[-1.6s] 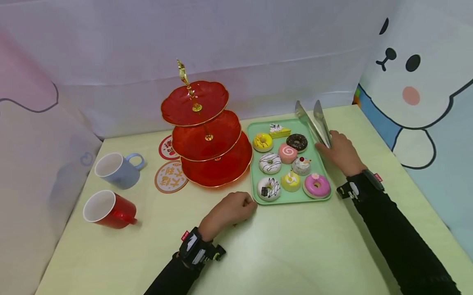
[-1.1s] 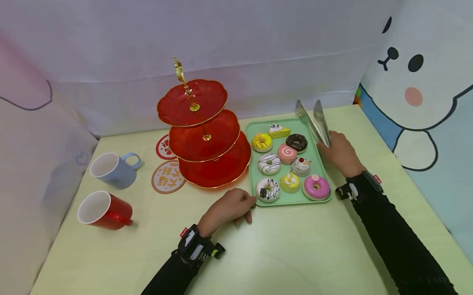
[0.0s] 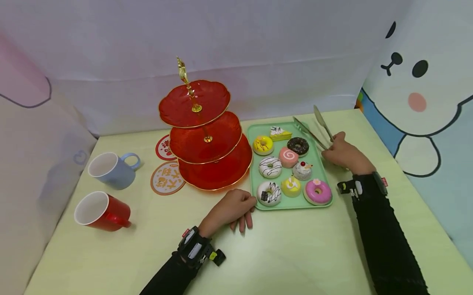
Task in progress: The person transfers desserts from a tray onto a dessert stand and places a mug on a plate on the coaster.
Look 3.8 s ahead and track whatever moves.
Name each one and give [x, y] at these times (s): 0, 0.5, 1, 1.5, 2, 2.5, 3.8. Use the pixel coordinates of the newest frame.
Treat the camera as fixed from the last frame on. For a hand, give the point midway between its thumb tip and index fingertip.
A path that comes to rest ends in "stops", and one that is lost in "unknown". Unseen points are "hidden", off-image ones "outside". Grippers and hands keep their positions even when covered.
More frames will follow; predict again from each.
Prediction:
metal tongs: [317, 131] [324, 128] [309, 123] [284, 142] [279, 145] [280, 143] [252, 147]
right hand: [329, 147] [332, 140] [318, 133] [293, 149] [285, 153] [287, 151] [256, 155]

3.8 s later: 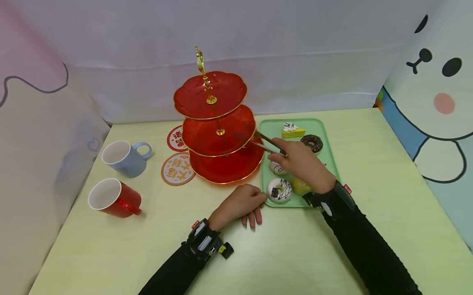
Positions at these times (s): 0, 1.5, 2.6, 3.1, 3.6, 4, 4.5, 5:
metal tongs: [265, 143] [266, 141] [302, 157] [303, 162] stops
right hand: [268, 151] [276, 152] [314, 165] [312, 170] stops

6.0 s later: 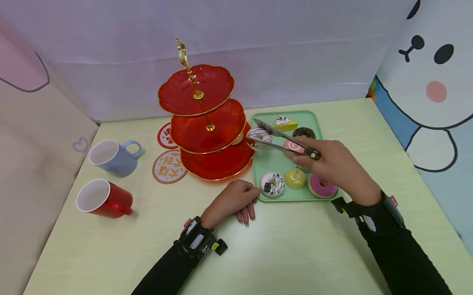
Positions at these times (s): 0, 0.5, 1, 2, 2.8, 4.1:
metal tongs: [283, 141] [266, 151] [253, 154] [249, 157] [255, 154] [299, 170]
white donut with chocolate stripes: [259, 138] [244, 149] [235, 153] [232, 156] stops
right hand: [293, 150] [276, 160] [265, 161] [260, 163] [268, 162] [313, 173]

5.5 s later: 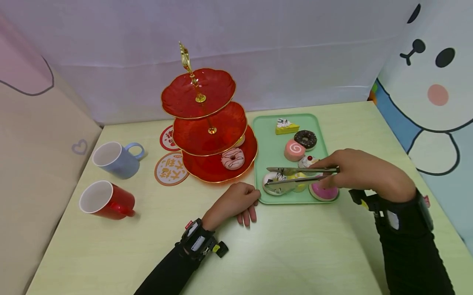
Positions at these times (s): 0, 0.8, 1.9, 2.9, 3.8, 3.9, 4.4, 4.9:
metal tongs: [302, 175] [282, 158] [233, 163] [230, 166] [233, 165] [234, 165] [246, 163] [271, 155]
white donut with chocolate square topping: [275, 183] [249, 161] [209, 165] stops
right hand: [314, 177] [293, 163] [245, 166] [238, 169] [244, 167] [245, 167] [257, 166] [283, 158]

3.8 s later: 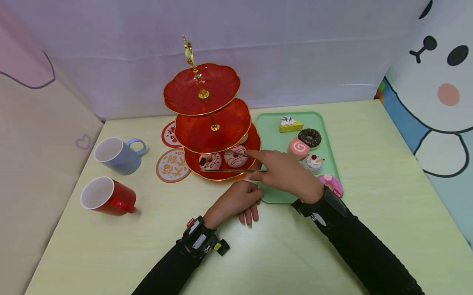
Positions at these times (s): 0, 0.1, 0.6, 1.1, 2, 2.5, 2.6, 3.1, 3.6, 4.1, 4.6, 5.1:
metal tongs: [236, 163] [237, 163] [249, 162] [275, 154] [325, 128] [343, 131] [345, 132] [344, 139] [337, 138] [340, 137] [337, 122] [317, 113]
chocolate donut with sprinkles: [310, 138] [310, 138] [310, 138] [310, 138] [310, 138] [310, 138] [310, 138] [310, 138] [309, 136] [313, 136] [307, 117] [281, 104]
right hand: [246, 166] [248, 166] [261, 165] [288, 158] [336, 135] [356, 137] [359, 138] [358, 144] [351, 144] [354, 143] [350, 128] [326, 121]

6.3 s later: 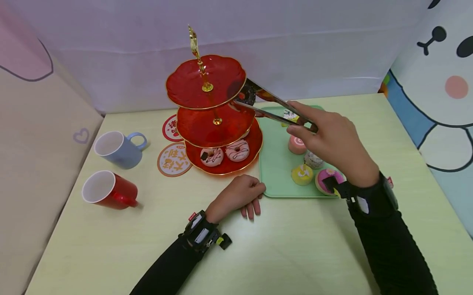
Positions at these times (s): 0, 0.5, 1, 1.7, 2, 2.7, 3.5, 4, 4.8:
metal tongs: [274, 108] [257, 113] [258, 113] [259, 114] [259, 115] [271, 110] [291, 107] [311, 103] [331, 125]
chocolate donut with sprinkles: [243, 96] [230, 103] [232, 103] [232, 108] stops
right hand: [287, 118] [273, 122] [274, 122] [273, 123] [274, 123] [284, 121] [303, 117] [322, 114] [343, 134]

